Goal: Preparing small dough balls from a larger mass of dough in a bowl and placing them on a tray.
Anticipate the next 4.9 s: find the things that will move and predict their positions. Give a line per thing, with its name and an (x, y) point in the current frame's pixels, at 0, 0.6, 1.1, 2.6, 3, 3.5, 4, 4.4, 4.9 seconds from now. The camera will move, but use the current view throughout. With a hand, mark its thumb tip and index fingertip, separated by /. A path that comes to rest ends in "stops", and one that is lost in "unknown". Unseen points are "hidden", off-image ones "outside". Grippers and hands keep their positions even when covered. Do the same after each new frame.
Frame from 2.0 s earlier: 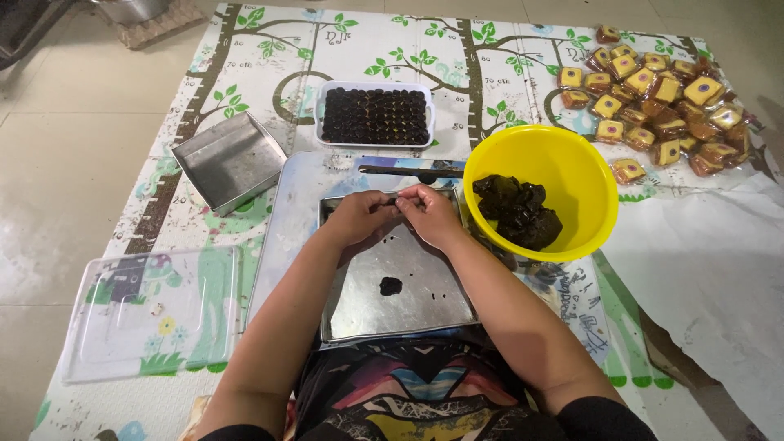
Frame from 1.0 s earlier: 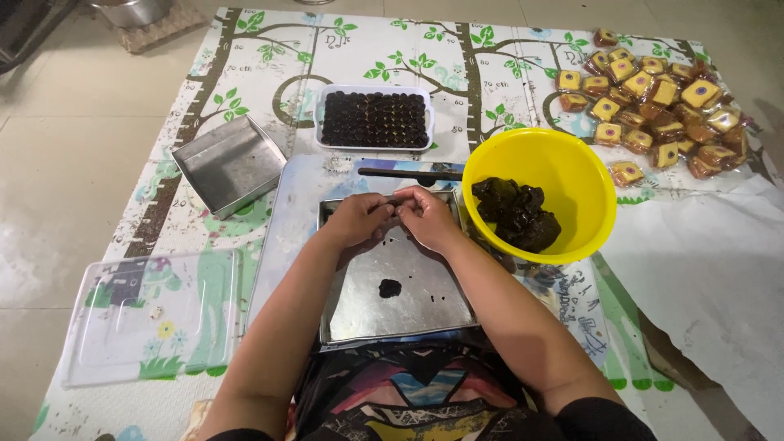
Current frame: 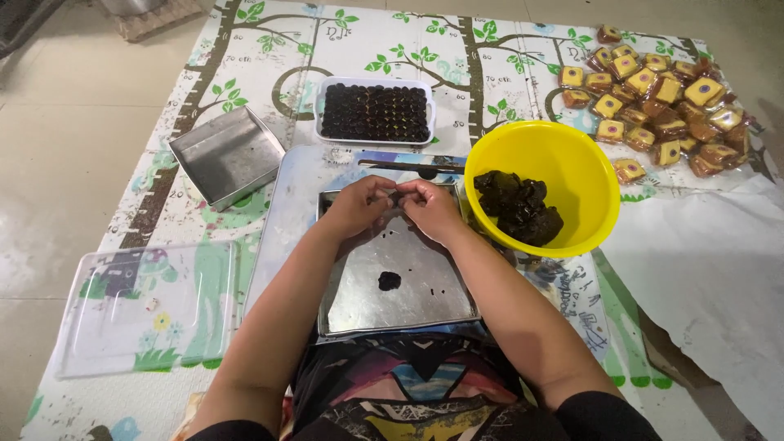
left hand: (384, 205)/(392, 189) (387, 203)/(396, 196) (391, 203)/(396, 202) (392, 197)/(395, 207) (391, 198)/(391, 217) (389, 199)/(394, 208) (389, 198)/(391, 203) (393, 202)/(396, 204) (386, 196)/(395, 209)
right hand: (408, 204)/(398, 191) (402, 198)/(396, 196) (398, 200)/(394, 194) (395, 209)/(390, 198) (391, 211)/(392, 198) (389, 215)/(393, 193) (390, 211)/(388, 194) stops

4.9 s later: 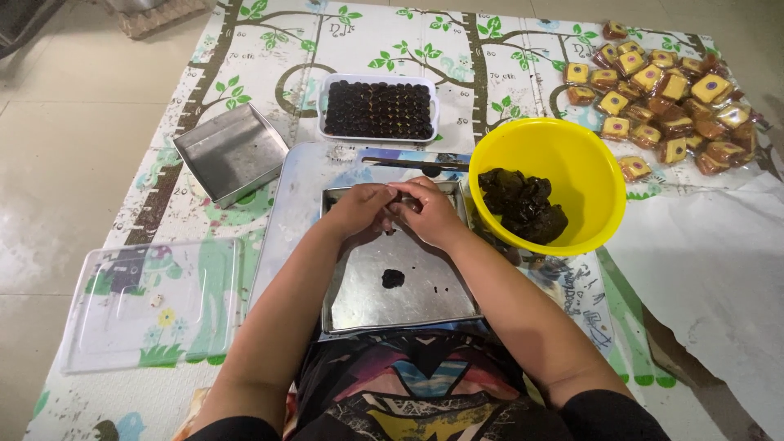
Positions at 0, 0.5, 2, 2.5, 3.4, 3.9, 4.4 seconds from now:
left hand: (391, 192)/(399, 205) (395, 194)/(399, 213) (403, 200)/(405, 200) (392, 200)/(401, 192) (401, 215)/(390, 220) (391, 187)/(399, 206) (395, 195)/(401, 208)
right hand: (393, 211)/(391, 193) (398, 208)/(396, 193) (399, 200)/(405, 197) (403, 194)/(403, 197) (399, 198)/(395, 199) stops

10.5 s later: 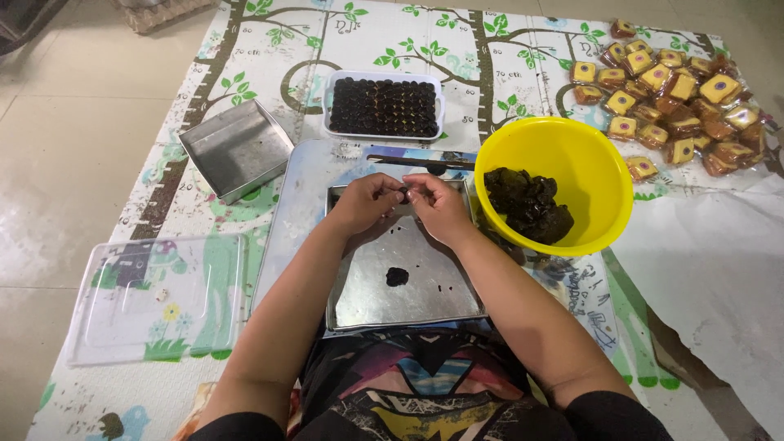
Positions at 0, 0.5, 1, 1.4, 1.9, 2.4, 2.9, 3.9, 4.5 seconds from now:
small dark dough ball: (404, 192) (402, 192) (405, 194) (406, 211) (422, 207) (437, 202) (453, 197) stops
left hand: (396, 197)/(399, 191) (395, 196)/(400, 182) (395, 192)/(398, 179) (392, 186)/(393, 177) (390, 183)/(392, 174) (388, 180)/(390, 173) (390, 181)/(390, 174) (387, 181)/(390, 174) (392, 187)/(396, 179)
right hand: (412, 196)/(404, 184) (412, 196)/(403, 185) (407, 200)/(401, 187) (408, 218)/(407, 205) (396, 225)/(392, 219) (394, 229)/(402, 199) (403, 229)/(430, 204) (399, 256)/(393, 259) (393, 272)/(386, 260)

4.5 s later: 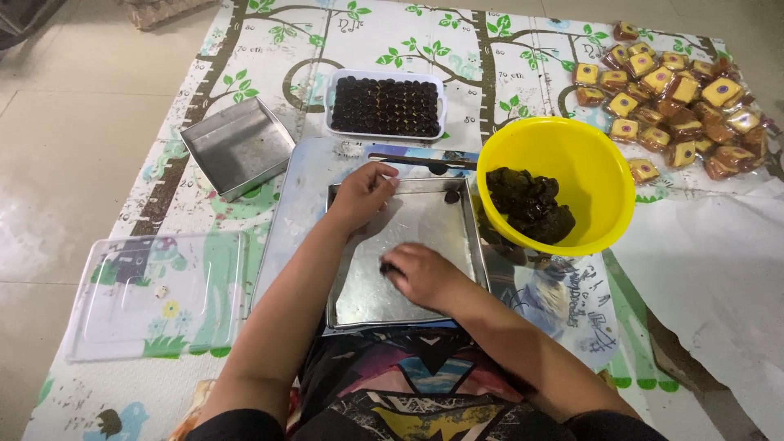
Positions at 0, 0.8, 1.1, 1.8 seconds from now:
flattened dark dough lump: (388, 267) (419, 229) (422, 230) (408, 279)
left hand: (392, 186)/(396, 179) (408, 230)/(416, 217) (404, 230)/(408, 220) (412, 216)/(407, 230)
right hand: (393, 272)/(386, 259) (410, 238)/(412, 222) (414, 240)/(418, 224) (443, 277)/(434, 268)

